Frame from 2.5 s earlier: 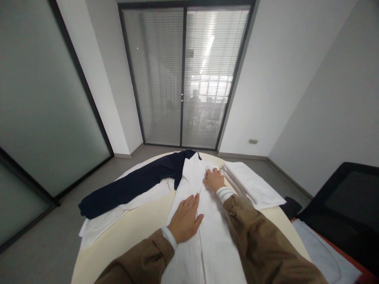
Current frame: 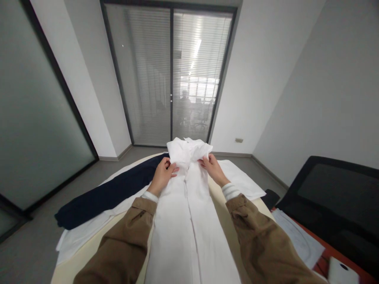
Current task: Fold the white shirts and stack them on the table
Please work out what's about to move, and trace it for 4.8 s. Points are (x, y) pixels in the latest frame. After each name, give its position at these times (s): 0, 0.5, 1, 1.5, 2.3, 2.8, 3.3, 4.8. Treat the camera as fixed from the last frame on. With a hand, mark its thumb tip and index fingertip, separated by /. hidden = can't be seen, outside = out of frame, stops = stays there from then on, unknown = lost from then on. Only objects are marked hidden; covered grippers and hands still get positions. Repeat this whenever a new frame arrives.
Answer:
white shirt: (188, 207) (197, 231) (198, 255) (203, 249) (203, 255) (205, 241) (203, 238) (206, 232)
left hand: (176, 163)/(173, 163) (169, 209)/(172, 194) (170, 259)/(177, 224) (177, 255)/(177, 253) (171, 256)/(178, 225) (179, 239)/(177, 214) (178, 245)/(180, 231) (175, 253)/(178, 244)
right hand: (203, 157)/(203, 157) (225, 207)/(214, 181) unknown

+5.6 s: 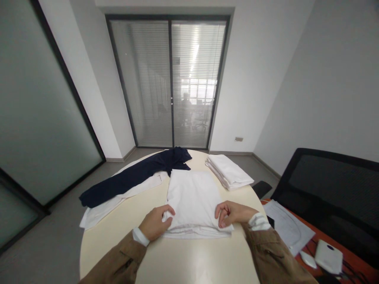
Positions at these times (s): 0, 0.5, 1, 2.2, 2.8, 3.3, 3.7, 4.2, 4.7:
white shirt: (194, 204) (192, 207) (185, 215) (188, 210) (188, 199) (189, 198) (190, 201) (191, 205) (196, 205)
left hand: (170, 218)/(173, 217) (170, 226)/(171, 218) (181, 189)/(182, 181) (175, 185)/(175, 181) (171, 186)/(171, 173) (170, 191)/(173, 184) (171, 188)/(170, 187) (165, 185)/(163, 187) (190, 210)/(190, 193)
right hand: (223, 228)/(217, 220) (191, 194)/(189, 182) (181, 206)/(180, 189) (202, 182)/(209, 174) (204, 187)/(203, 176) (207, 190)/(204, 181) (207, 193)/(206, 184) (207, 194)/(208, 195) (209, 189)/(205, 188)

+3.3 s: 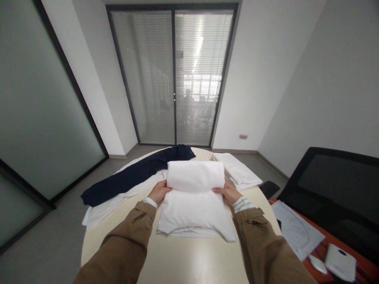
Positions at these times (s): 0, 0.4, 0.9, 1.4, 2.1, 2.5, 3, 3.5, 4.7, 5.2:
white shirt: (194, 199) (195, 202) (195, 207) (201, 207) (195, 207) (192, 206) (191, 205) (191, 197) (223, 155) (235, 162)
left hand: (174, 191)/(176, 183) (175, 188)/(174, 187) (168, 185)/(166, 187) (195, 212)/(195, 194) (194, 210)/(186, 190) (181, 197)/(172, 184) (179, 188)/(176, 185) (171, 181)/(171, 175) (168, 181)/(173, 179) (169, 181)/(173, 179)
right hand: (213, 191)/(209, 182) (213, 194)/(211, 184) (213, 196)/(213, 196) (215, 190)/(211, 189) (202, 192)/(205, 186) (206, 191)/(209, 186) (210, 189)/(212, 183) (212, 196)/(211, 185) (235, 163)/(237, 156) (243, 170)/(247, 168)

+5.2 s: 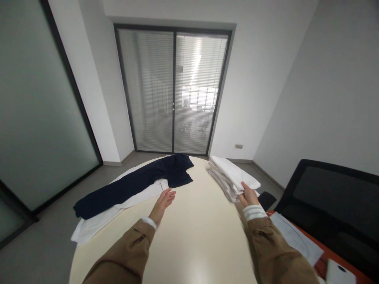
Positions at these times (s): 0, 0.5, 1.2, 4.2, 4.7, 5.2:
navy polo shirt: (135, 181) (135, 181) (135, 181) (180, 207) (174, 202) (175, 193)
left hand: (169, 192)/(172, 190) (169, 193)/(172, 190) (152, 191)/(151, 186) (160, 183)/(159, 179) (155, 190)/(149, 178) (144, 183)/(141, 175)
right hand: (241, 181)/(244, 179) (241, 181)/(257, 182) (221, 174)/(224, 172) (207, 167)/(206, 159) (188, 212)/(193, 192) (203, 196)/(203, 197)

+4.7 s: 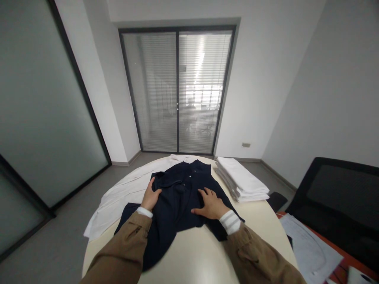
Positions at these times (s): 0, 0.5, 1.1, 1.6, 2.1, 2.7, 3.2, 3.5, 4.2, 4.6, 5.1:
navy polo shirt: (179, 201) (180, 192) (180, 189) (184, 190) (189, 203) (186, 227) (185, 225) (186, 222) (186, 217) (187, 216) (183, 215)
left hand: (161, 189)/(155, 177) (150, 182)/(146, 174) (178, 233)/(183, 215) (161, 187)/(165, 188) unknown
right hand: (193, 211)/(198, 191) (208, 195)/(208, 197) (198, 206)/(197, 195) (193, 209)/(195, 189) (209, 202)/(208, 206) (225, 229)/(213, 227) (207, 244)/(197, 212) (201, 224)/(198, 213) (201, 210)/(200, 210) (201, 211)/(201, 212) (219, 193)/(223, 191)

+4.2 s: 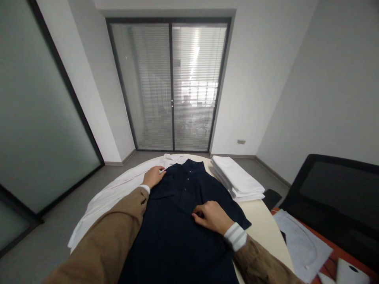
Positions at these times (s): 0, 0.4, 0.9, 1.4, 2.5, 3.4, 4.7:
navy polo shirt: (179, 221) (181, 219) (177, 219) (178, 225) (186, 223) (185, 221) (186, 228)
left hand: (165, 172)/(164, 170) (162, 167)/(160, 168) (152, 166)/(150, 163) (187, 223)/(196, 208) (188, 194)/(183, 180) (185, 191)/(185, 180) (194, 212)/(196, 199)
right hand: (194, 215)/(194, 215) (194, 216)/(194, 217) (214, 195)/(218, 192) (225, 192)/(223, 192) (207, 193)/(208, 182) (205, 182)/(207, 186) (194, 205)/(198, 194)

